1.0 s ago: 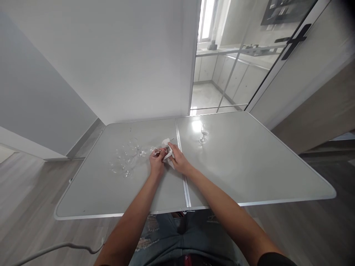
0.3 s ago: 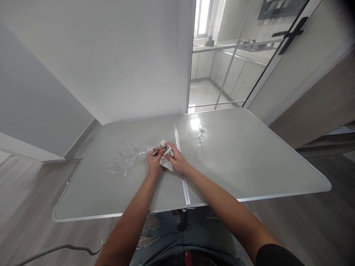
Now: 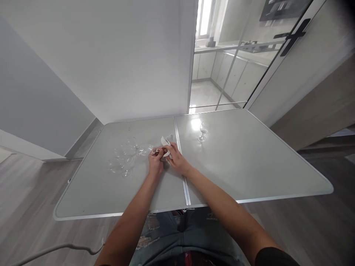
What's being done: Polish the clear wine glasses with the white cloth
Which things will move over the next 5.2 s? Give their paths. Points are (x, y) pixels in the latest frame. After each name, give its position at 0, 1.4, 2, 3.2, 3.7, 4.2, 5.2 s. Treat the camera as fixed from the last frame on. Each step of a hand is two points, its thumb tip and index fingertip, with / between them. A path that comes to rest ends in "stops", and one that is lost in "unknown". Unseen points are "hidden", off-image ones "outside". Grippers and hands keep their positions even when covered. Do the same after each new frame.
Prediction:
white cloth: (166, 146) (177, 165) (211, 163) (216, 148) (217, 172) (207, 176) (183, 178)
clear wine glass: (159, 151) (164, 149) (217, 144) (213, 132) stops
clear wine glass: (119, 167) (119, 167) (119, 167) (119, 167) (119, 167) (117, 168) (155, 177)
left hand: (163, 149)/(162, 150) (171, 152)/(168, 148) (175, 154)/(176, 153) (174, 153)/(176, 156) (145, 171)/(148, 175) (122, 169)/(117, 168) (173, 186)/(171, 184)
right hand: (167, 156)/(162, 148) (171, 158)/(167, 155) (208, 145)/(207, 145) (212, 138)/(215, 136) (213, 163)/(219, 157) (214, 170)/(213, 171) (200, 162)/(189, 165)

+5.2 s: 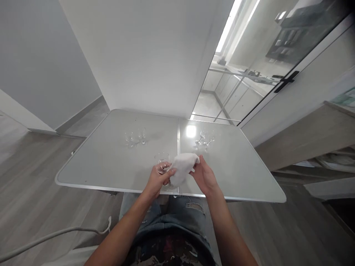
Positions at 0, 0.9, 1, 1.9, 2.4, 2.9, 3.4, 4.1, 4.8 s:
white cloth: (184, 167) (208, 148) (198, 135) (185, 142) (185, 141) (185, 140) (184, 143) (185, 142) (188, 141)
clear wine glass: (162, 162) (172, 140) (174, 136) (180, 144) (181, 142) (181, 142) (180, 144) (181, 143) (183, 142)
left hand: (176, 170)/(172, 170) (172, 144)/(170, 137) (174, 141)/(171, 132) (179, 150)/(178, 140) (179, 148)/(179, 138) (178, 147)/(178, 139) (179, 149)/(179, 141) stops
right hand: (200, 157)/(190, 159) (205, 147)/(215, 138) (199, 139)/(206, 130) (188, 149)/(183, 136) (186, 141)/(186, 133) (187, 142)/(186, 132) (189, 140)/(185, 133) (192, 139)/(186, 133) (195, 137)/(187, 135)

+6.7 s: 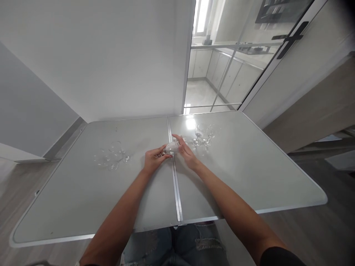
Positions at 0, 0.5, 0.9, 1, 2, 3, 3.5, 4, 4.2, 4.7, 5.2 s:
white cloth: (172, 146) (173, 147) (175, 147) (175, 146) (176, 148) (171, 152) (174, 140) (175, 142) (174, 151) (171, 141) (180, 147)
left hand: (172, 156)/(167, 146) (172, 156)/(167, 145) (172, 157)/(168, 146) (172, 156)/(168, 146) (173, 158)/(169, 147) (173, 164)/(171, 160) (164, 149)/(165, 151) (172, 158)/(170, 157) (171, 157)/(169, 155) (166, 150)/(165, 155) (173, 158)/(171, 159)
right hand: (180, 145)/(173, 136) (177, 146)/(171, 138) (179, 146)/(172, 142) (176, 147)/(171, 142) (180, 144)/(174, 141) (180, 157)/(180, 161) (181, 146)/(178, 148) (174, 149)/(171, 151) (183, 140)/(178, 143) (171, 157)/(162, 149) (173, 150)/(169, 148)

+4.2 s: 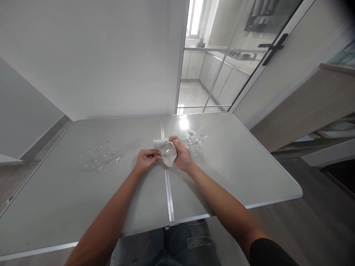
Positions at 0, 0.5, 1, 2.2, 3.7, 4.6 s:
white cloth: (166, 151) (163, 141) (172, 147) (166, 153) (162, 158) (170, 150)
clear wine glass: (166, 151) (162, 147) (163, 153) (163, 152) (156, 145) (152, 146)
left hand: (163, 157)/(161, 155) (158, 150)/(157, 155) (165, 158)/(163, 159) (164, 155)/(161, 156) (152, 148)/(156, 141) (151, 150)/(152, 139)
right hand: (175, 140)/(171, 143) (163, 157)/(154, 149) (165, 150)/(161, 148) (173, 142)/(172, 146) (161, 151)/(163, 152) (162, 156)/(162, 156)

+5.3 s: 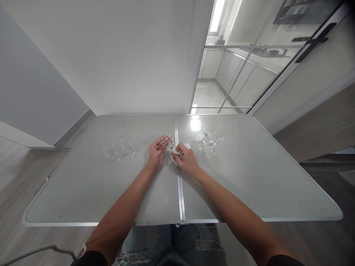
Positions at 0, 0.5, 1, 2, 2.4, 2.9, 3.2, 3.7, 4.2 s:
white cloth: (180, 151) (177, 158) (177, 158) (174, 156) (181, 149) (175, 157) (181, 152) (173, 150) (172, 154)
clear wine glass: (166, 143) (168, 143) (169, 144) (165, 143) (167, 141) (171, 144) (169, 145) (160, 152) (157, 148)
left hand: (165, 146)/(167, 137) (166, 148)/(169, 137) (167, 150)/(170, 138) (164, 147)/(166, 137) (167, 146)/(166, 136) (173, 154)/(175, 140) (172, 152)/(170, 141) (173, 147)/(171, 144) (171, 144)/(169, 144)
right hand: (172, 155)/(177, 154) (177, 151)/(179, 153) (174, 156)/(177, 155) (173, 154)/(177, 154) (174, 153)/(180, 153) (173, 155)/(181, 154) (182, 143)/(183, 146) (178, 146)/(174, 143) (176, 149)/(174, 144)

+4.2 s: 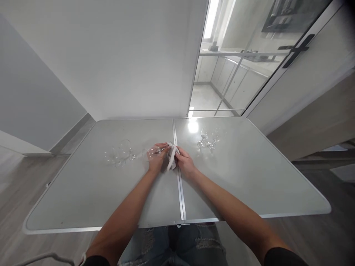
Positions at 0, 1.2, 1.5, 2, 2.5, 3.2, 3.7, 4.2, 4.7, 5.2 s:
white cloth: (172, 157) (175, 154) (175, 153) (176, 154) (179, 158) (181, 172) (199, 171) (231, 155) (227, 152) (233, 155)
clear wine glass: (157, 152) (159, 152) (160, 152) (157, 152) (154, 151) (179, 149) (206, 160) (230, 143) (227, 138) (225, 138)
left hand: (170, 148)/(168, 147) (173, 150)/(171, 149) (173, 150)/(171, 149) (171, 149)/(170, 148) (168, 147)/(167, 147) (177, 156)/(177, 158) (181, 160)/(182, 153) (180, 158)/(182, 156) stops
right hand: (176, 152)/(173, 147) (177, 150)/(175, 150) (178, 150)/(175, 150) (178, 151)/(175, 149) (181, 151)/(178, 151) (176, 159)/(177, 153) (199, 159)/(200, 157) (227, 144)/(229, 144) (223, 142)/(225, 141) (223, 146)/(223, 145)

